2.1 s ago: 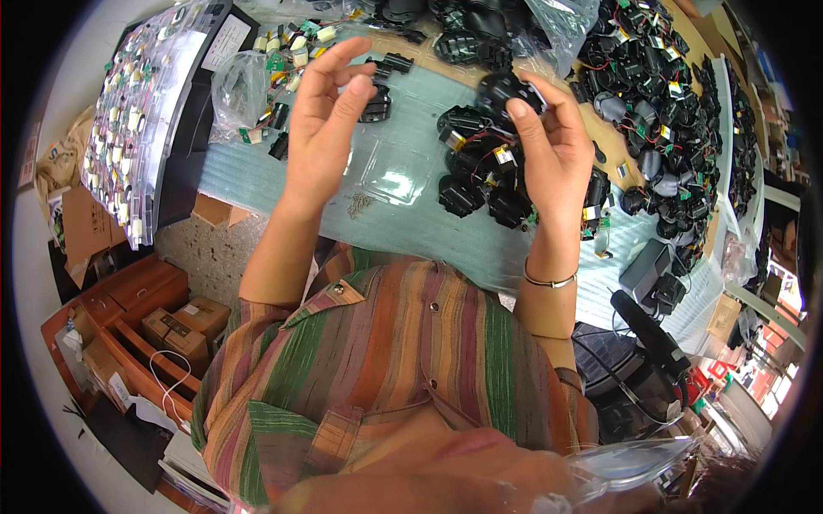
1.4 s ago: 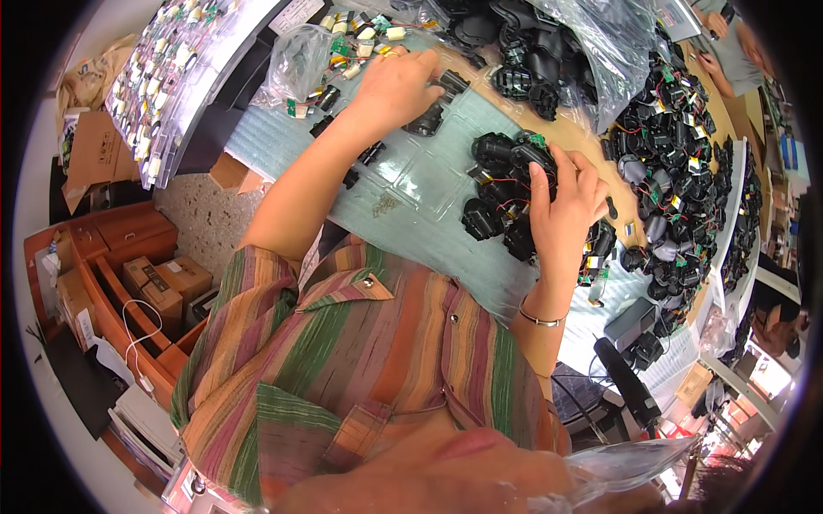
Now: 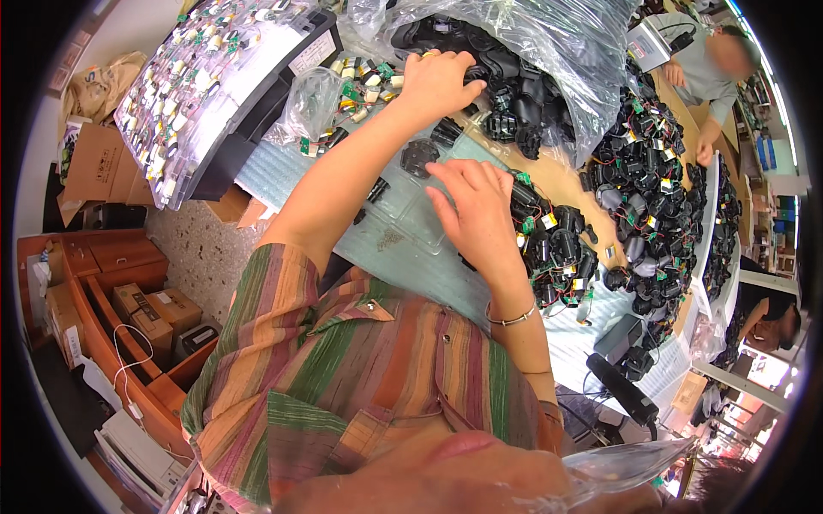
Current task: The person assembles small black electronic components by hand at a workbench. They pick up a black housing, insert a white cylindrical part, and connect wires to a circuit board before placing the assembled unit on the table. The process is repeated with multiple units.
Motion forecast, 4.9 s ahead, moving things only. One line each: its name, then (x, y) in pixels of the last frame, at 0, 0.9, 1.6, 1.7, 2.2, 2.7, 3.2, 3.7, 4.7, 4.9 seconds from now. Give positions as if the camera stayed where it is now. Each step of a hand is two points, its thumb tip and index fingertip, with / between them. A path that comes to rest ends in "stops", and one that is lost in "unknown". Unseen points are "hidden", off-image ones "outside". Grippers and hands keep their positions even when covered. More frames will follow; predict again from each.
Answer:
black plastic housing: (476, 75) (443, 103) (269, 112) (262, 114) (276, 135) (319, 164) (362, 125) (406, 150) (446, 160) (437, 161)
white motor with wired circuit board: hidden hidden hidden hidden (331, 131) (332, 129) (425, 158) (500, 167) (451, 169) (446, 170)
small black plastic cover: (377, 189) (377, 189) (376, 198) (384, 204) (384, 196) stops
left hand: (479, 88)/(466, 61) (427, 101)/(431, 97) (262, 107)/(259, 88) (252, 112)/(246, 92) (269, 137)/(264, 114) (312, 163)/(319, 141) (349, 115)/(377, 96) (413, 147)/(414, 123) (435, 171)/(445, 143) (439, 175)/(442, 140)
right hand: (434, 193)/(435, 169) (456, 158)/(465, 148) (389, 193)/(380, 186) (387, 185)/(377, 177) (349, 112)/(350, 111) (345, 125)/(339, 116) (435, 145)/(417, 131) (486, 180)/(497, 150) (447, 183)/(458, 163) (444, 185)/(455, 163)

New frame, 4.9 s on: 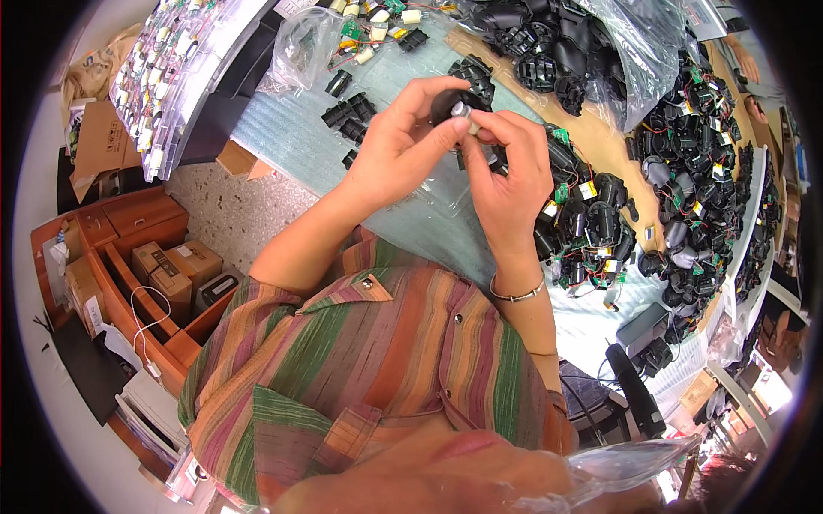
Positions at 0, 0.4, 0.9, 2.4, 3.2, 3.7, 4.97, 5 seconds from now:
black plastic housing: (457, 108) (407, 55) (383, 61) (437, 126) (579, 204) (571, 203) hidden hidden
white motor with wired circuit board: (467, 120) (410, 53) (388, 60) hidden hidden hidden hidden hidden
small black plastic cover: (394, 147) (394, 147) hidden (452, 125) hidden hidden hidden hidden
black plastic housing: (472, 76) (472, 76) (472, 76) (472, 76) (472, 76) (470, 85) (325, 107) (337, 107)
left hand: (458, 125)/(463, 83) (398, 54)/(403, 27) (377, 54)/(381, 32) (440, 141)/(440, 94) (439, 85)/(441, 42) (467, 86)/(457, 64) (323, 99)/(336, 86) (343, 103)/(357, 93)
right hand: (464, 138)/(478, 112) (477, 143)/(482, 118) (394, 162)/(382, 148) (440, 151)/(466, 104) (584, 210)/(597, 185) (574, 207)/(591, 183) (365, 51)/(359, 43) (365, 52)/(356, 43)

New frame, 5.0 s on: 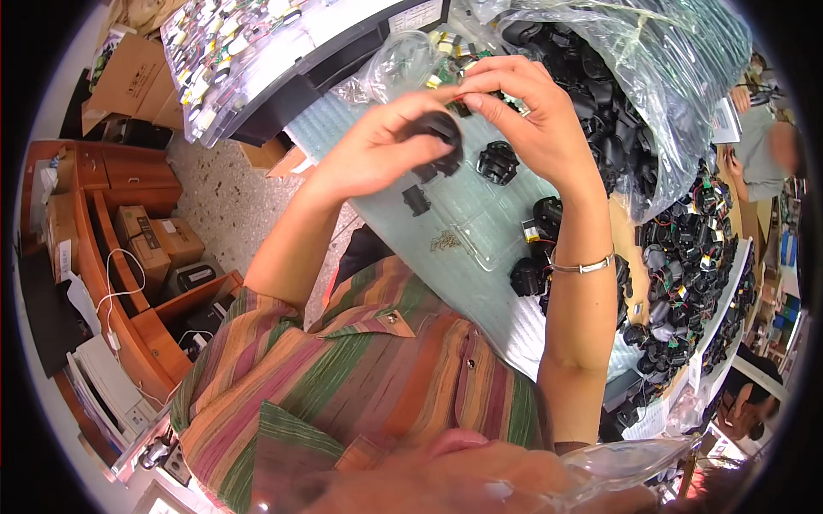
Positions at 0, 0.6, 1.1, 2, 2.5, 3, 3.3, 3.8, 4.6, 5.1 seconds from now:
black plastic housing: (433, 143) (466, 122) (506, 216) (514, 174) (534, 184) (530, 190) (520, 169) (525, 159) (526, 168) (516, 162)
white motor with wired circuit board: (459, 100) (534, 186) (572, 207) (538, 196) (535, 195) (526, 199) (506, 162) (507, 145) (505, 156) (501, 158)
left hand: (440, 141)/(455, 136) (448, 105)/(470, 96) (491, 225)/(513, 215) (502, 170)/(519, 143) (509, 183)/(523, 146) (521, 198)/(522, 167) (500, 150)/(504, 131) (490, 126)/(506, 119) (489, 137)/(512, 127) (499, 141)/(511, 117)
right hand: (475, 102)/(468, 89) (531, 193)/(530, 166) (566, 213)/(578, 189) (521, 212)/(543, 188) (522, 203)/(549, 188) (515, 207)/(536, 190) (555, 206)/(579, 180) (530, 199)/(524, 172) (538, 198)/(536, 175) (523, 212)/(536, 188)

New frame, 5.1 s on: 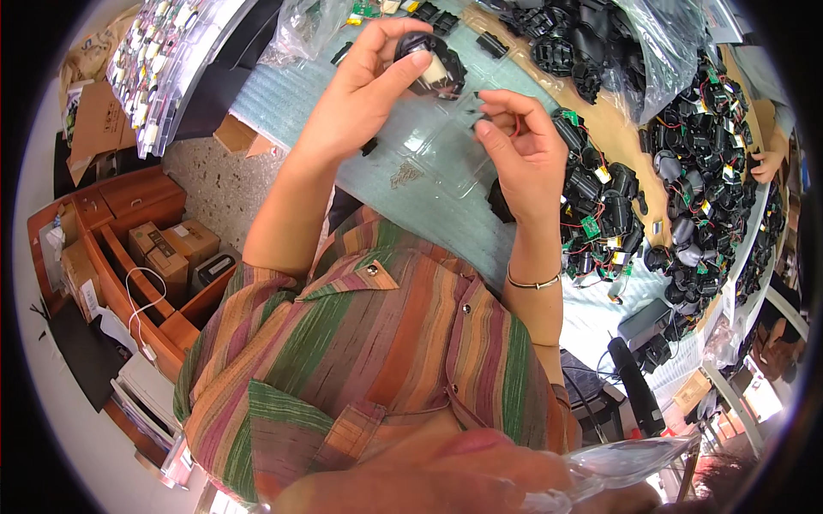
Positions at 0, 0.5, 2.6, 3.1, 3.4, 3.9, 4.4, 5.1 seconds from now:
black plastic housing: (431, 66) (406, 25) (490, 95) (484, 105) (473, 116) (647, 145) (539, 160) (511, 161)
white motor with wired circuit board: (432, 69) (406, 20) hidden hidden hidden hidden hidden hidden
small black plastic cover: (369, 145) (369, 145) (496, 100) (487, 99) (482, 111) hidden hidden hidden
black plastic housing: (447, 68) (447, 68) (447, 68) (447, 68) (447, 68) (447, 68) (447, 68) (413, 18)
left hand: (421, 52)/(432, 23) (384, 7)/outside (460, 88)/(479, 60) (480, 119)/(481, 73) (474, 133)/(474, 88) (471, 79)/(481, 23) (427, 77)/(432, 37) (406, 25)/outside
right hand: (481, 124)/(489, 94) (463, 141)/(454, 122) (485, 126)/(506, 118) (477, 128)/(516, 99) (467, 140)/(502, 109) (613, 153)/(667, 129) (525, 176)/(557, 151) (496, 164)/(516, 129)

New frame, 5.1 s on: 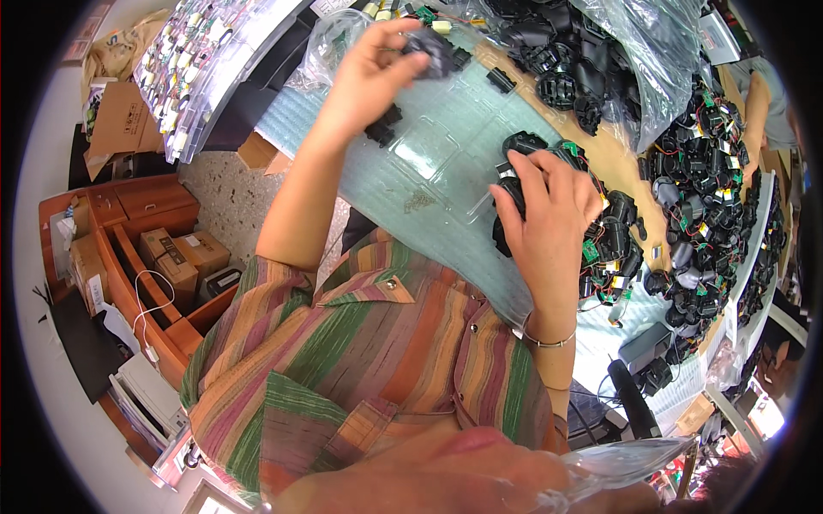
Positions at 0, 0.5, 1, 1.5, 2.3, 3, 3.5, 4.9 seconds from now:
black plastic housing: (428, 54) (313, 56) (342, 85) (441, 123) (452, 110) (466, 118) (452, 61) (448, 55)
white motor with wired circuit board: hidden hidden (406, 44) (466, 94) (494, 103) (532, 105) (506, 113) (454, 60)
left hand: (422, 61)/(418, 36) (317, 57)/(302, 32) (348, 89)/(350, 63) (421, 119)/(452, 93) (413, 105)/(460, 64) (458, 117)/(477, 90) (445, 73)/(446, 23) (448, 55)/(444, 23)
right hand: (501, 193)/(519, 161) (432, 93)/(427, 88) (410, 34)/(402, 33) (471, 81)/(455, 66) (500, 124)/(508, 97) (537, 118)/(553, 93) (493, 124)/(527, 88) (501, 136)/(537, 122)

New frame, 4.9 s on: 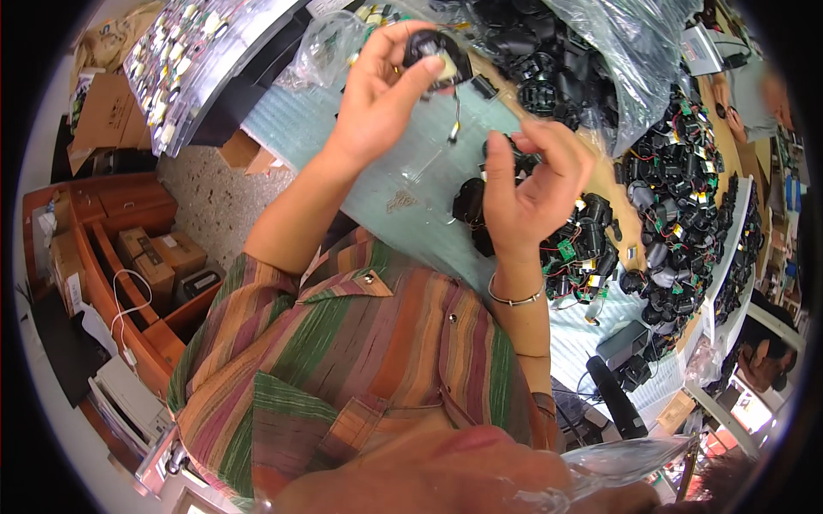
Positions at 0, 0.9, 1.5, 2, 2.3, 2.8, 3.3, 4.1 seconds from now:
black plastic housing: (437, 60) (395, 52) (419, 60) (378, 44) (418, 76) (488, 120) (477, 127) (550, 134)
white motor with wired circuit board: (441, 66) (396, 55) (426, 64) (382, 40) (423, 80) hidden hidden hidden
small black plastic cover: (364, 136) (364, 136) (364, 136) (403, 134) (431, 134) (487, 121) (483, 127) hidden
left hand: (436, 60)/(434, 30) (383, 47)/(394, 22) (417, 64)/(416, 33) (374, 41)/(370, 15) (405, 80)/(411, 44) (462, 119)/(478, 83) (468, 141)/(475, 95) (487, 91)/(491, 34)
right hand: (483, 138)/(519, 125) (370, 148)/(368, 138) (417, 165)/(412, 148) (372, 185)/(358, 167) (423, 155)/(434, 116) (475, 144)/(506, 126) (473, 152)/(505, 117) (534, 152)/(564, 114)

